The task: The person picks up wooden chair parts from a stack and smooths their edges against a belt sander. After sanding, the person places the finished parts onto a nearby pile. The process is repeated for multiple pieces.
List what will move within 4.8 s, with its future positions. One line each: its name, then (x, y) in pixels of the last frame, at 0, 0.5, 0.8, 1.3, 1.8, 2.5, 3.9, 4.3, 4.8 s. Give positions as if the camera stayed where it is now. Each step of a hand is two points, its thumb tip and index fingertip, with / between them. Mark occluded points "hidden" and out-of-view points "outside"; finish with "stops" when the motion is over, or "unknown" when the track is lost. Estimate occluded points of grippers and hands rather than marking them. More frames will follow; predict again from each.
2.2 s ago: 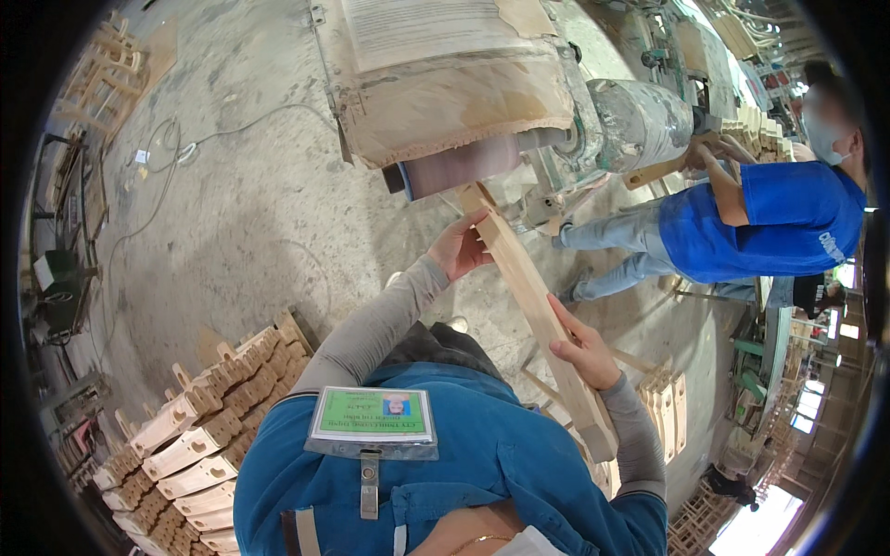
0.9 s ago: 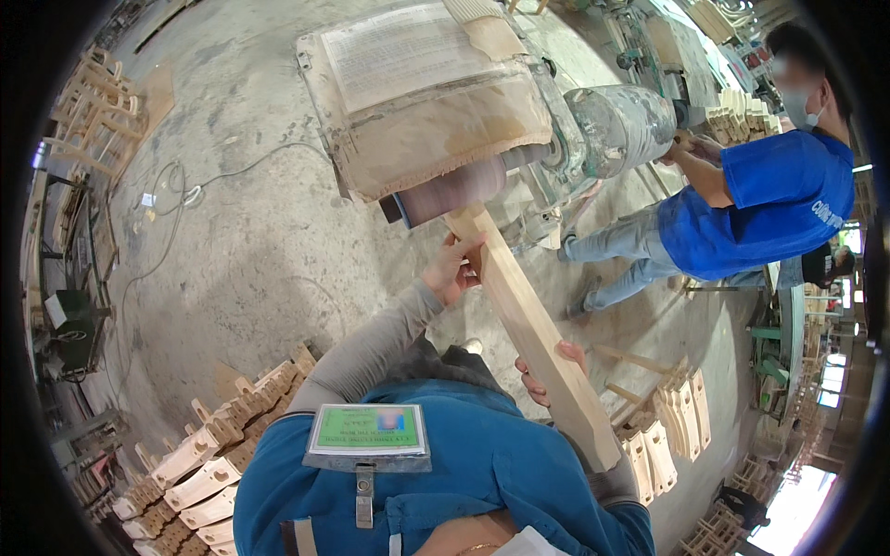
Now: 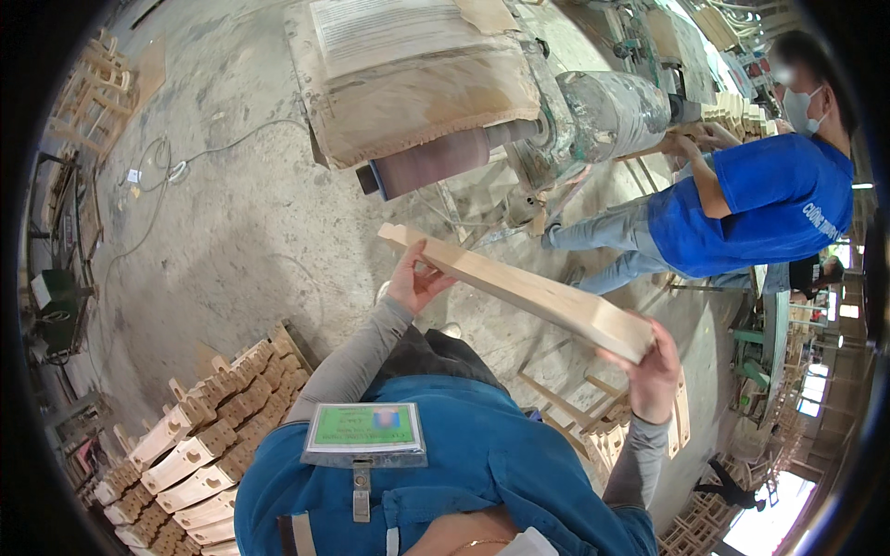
curved wooden chair slat with oval slots: (512, 288) (449, 218) (453, 210) (539, 225) (621, 337) (603, 391) (631, 462) (629, 466) hidden
left hand: (421, 241)/(436, 248) (383, 228)/(398, 236) (387, 221)/(400, 227) (415, 199)/(432, 192) (499, 257)/(513, 245) (574, 385)/(609, 339) (601, 376)/(599, 367) (563, 386)/(561, 371) (351, 444)/(352, 425)
right hand: (660, 357)/(638, 310) (499, 212)/(510, 187) (498, 205)/(511, 180) (634, 275)/(664, 231) (717, 427)/(746, 396) (575, 423)/(610, 374) (627, 485)/(625, 469) (671, 432)/(673, 429) (395, 412)/(384, 395)

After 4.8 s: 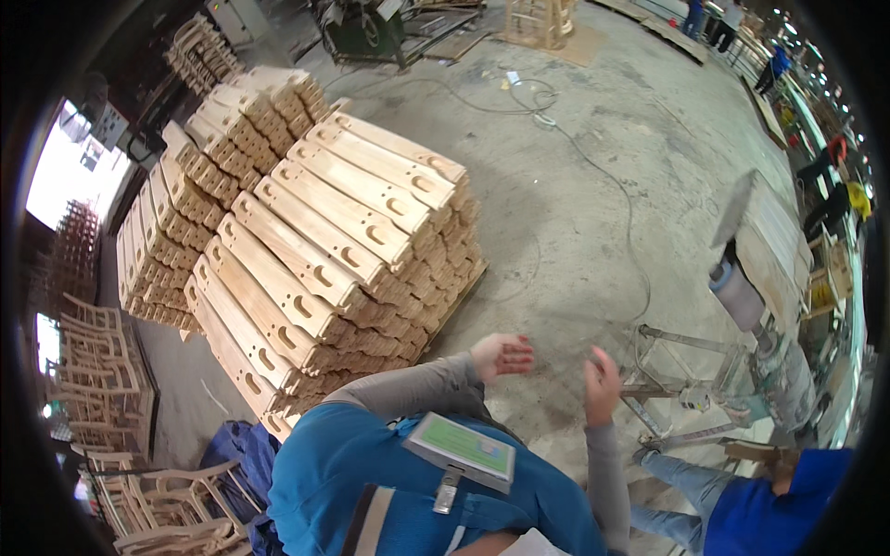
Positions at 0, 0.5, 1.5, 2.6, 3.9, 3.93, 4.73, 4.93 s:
curved wooden chair slat with oval slots: (378, 163) (374, 147) (680, 310) (723, 407) (742, 370) stops
left hand: (521, 345)/(527, 342) (423, 321)/(431, 317) (635, 302)/(635, 284) (712, 359)/(707, 360) (720, 333)/(715, 348) stops
right hand: (588, 367)/(595, 353) (445, 188)/(449, 192) (669, 439)/(697, 411) (691, 441)/(686, 426) (727, 389)/(716, 385) (727, 389)/(716, 385) (729, 396)/(718, 391) (728, 389)/(718, 384)

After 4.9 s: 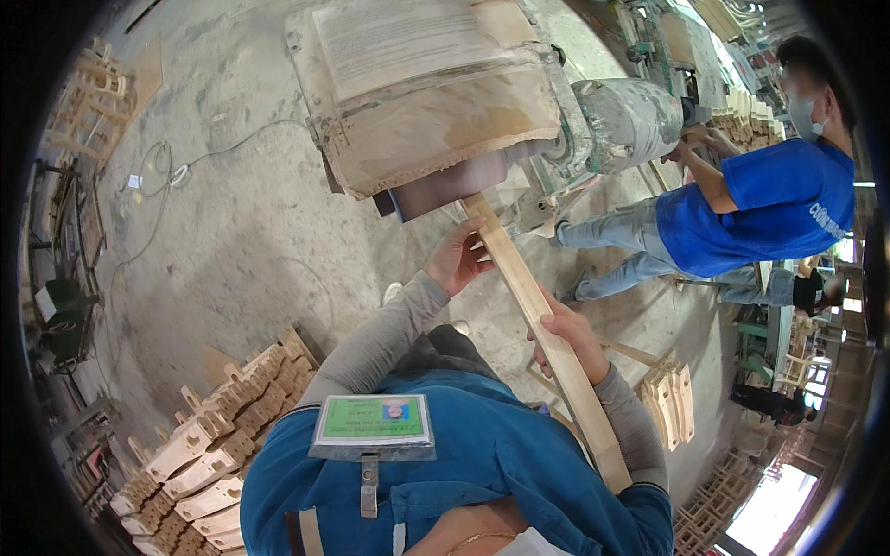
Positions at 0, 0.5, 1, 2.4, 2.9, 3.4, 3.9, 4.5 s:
curved wooden chair slat with oval slots: (548, 334) (550, 342) (554, 362) (549, 340) (541, 323) (544, 338) (532, 332) (567, 395)
left hand: (477, 218)/(492, 222) (490, 232)/(503, 235) (490, 235)/(506, 244) (494, 246)/(509, 244) (482, 220)/(498, 220) (493, 245)/(501, 248) (482, 226)/(482, 228) (540, 354)/(541, 293)
right hand: (548, 320)/(534, 287) (557, 342)/(545, 303) (573, 397)/(563, 354) (553, 354)/(554, 308) (538, 322)/(540, 280) (564, 338)/(533, 329) (549, 318)/(513, 322) (568, 405)/(567, 356)

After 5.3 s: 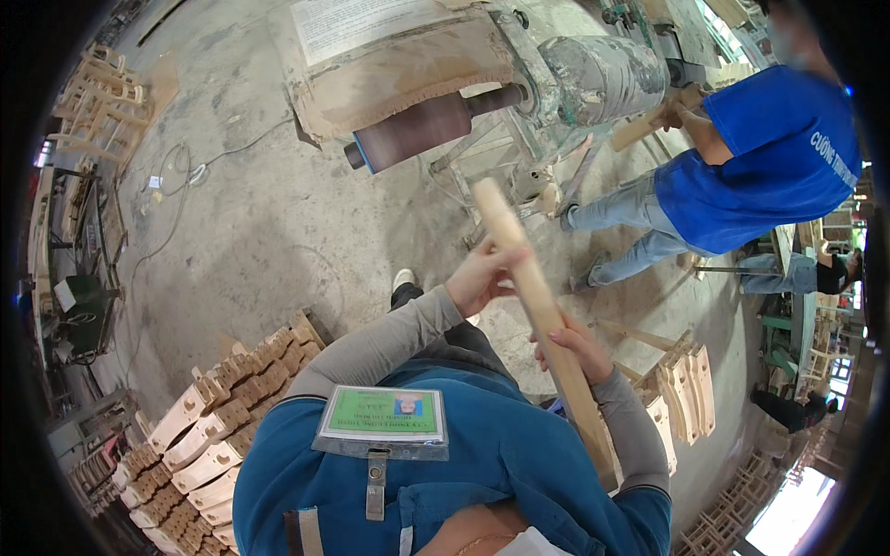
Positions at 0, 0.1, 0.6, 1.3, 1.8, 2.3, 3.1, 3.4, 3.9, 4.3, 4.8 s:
curved wooden chair slat with oval slots: (548, 328) (533, 314) (526, 282) (523, 284) (524, 293) (526, 292) (537, 315) (547, 339) (526, 307) (516, 290) (525, 304)
left hand: (519, 248)/(521, 245) (492, 219)/(499, 226) (460, 182)/(475, 190) (456, 178)/(471, 186) (463, 190)/(476, 194) (464, 182)/(480, 192) (487, 213)/(504, 222) (475, 195)/(503, 211) (468, 199)/(479, 199) (454, 177)/(466, 185) (470, 196)/(479, 198)
right hand: (551, 333)/(541, 303) (561, 335)/(533, 311) (553, 279)/(519, 294) (539, 281)/(512, 280) (550, 303)/(520, 298) (549, 291)/(517, 293) (578, 370)/(547, 345) (579, 417)/(574, 354) (556, 320)/(525, 326) (535, 278)/(505, 300) (558, 323)/(519, 318)

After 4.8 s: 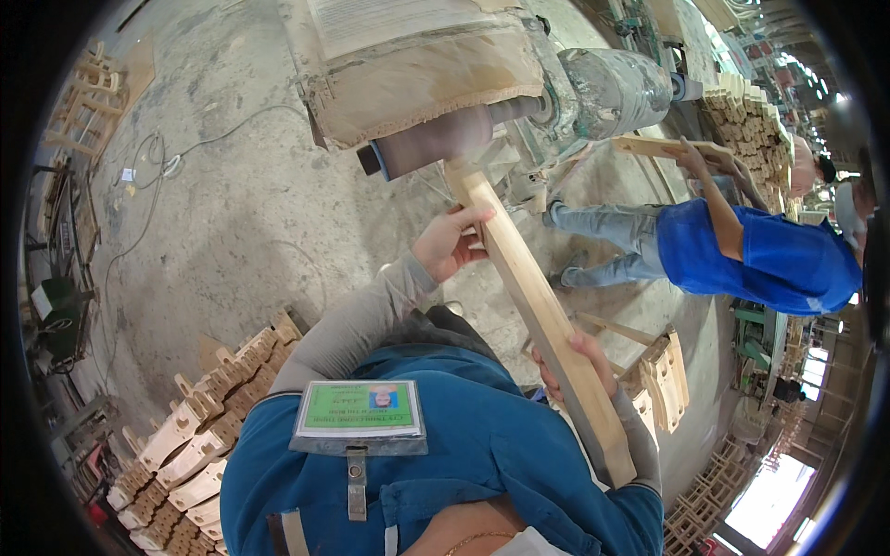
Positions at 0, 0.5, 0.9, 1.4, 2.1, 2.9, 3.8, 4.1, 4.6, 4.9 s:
curved wooden chair slat with oval slots: (542, 317) (538, 294) (529, 276) (533, 286) (517, 288) (547, 329) (496, 238) (450, 201) (476, 180) (562, 204)
left hand: (489, 209)/(493, 209) (483, 204)/(499, 205) (467, 183)/(480, 187) (477, 197)/(489, 198) (472, 194)/(461, 189) (484, 239)/(493, 247) (397, 216)/(416, 226) (379, 213)/(394, 219) (390, 188)/(407, 187) (424, 173)/(440, 169)
right hand: (577, 336)/(534, 329) (553, 336)/(562, 282) unknown

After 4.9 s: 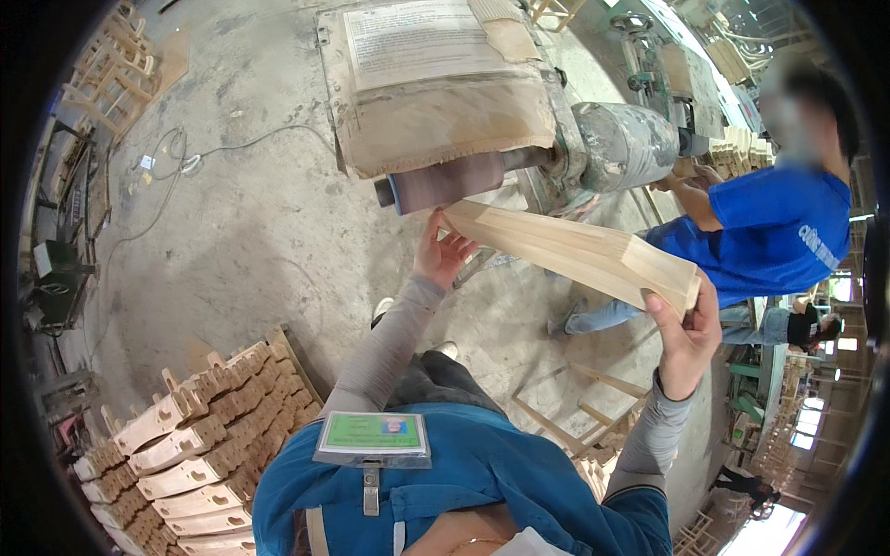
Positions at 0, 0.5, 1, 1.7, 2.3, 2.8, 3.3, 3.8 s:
curved wooden chair slat with oval slots: (563, 252) (610, 408) (550, 474) (617, 494) (644, 482) (643, 476) hidden hidden
curved wooden chair slat with oval slots: hidden hidden hidden hidden hidden hidden (196, 528) (177, 514)
left hand: (436, 211)/(451, 209) (492, 309)/(513, 302) (515, 461)/(549, 406) (575, 450)/(580, 429) (552, 448)/(549, 429) (486, 463)/(479, 443) (371, 486)/(364, 467) (334, 511)/(330, 498)
right hand: (652, 298)/(680, 264) (722, 498)/(717, 452) (532, 495)/(555, 440) (599, 492)/(623, 471) (631, 472)/(645, 459) (540, 474)/(539, 462) (386, 510)/(366, 507) (209, 466)/(196, 447)

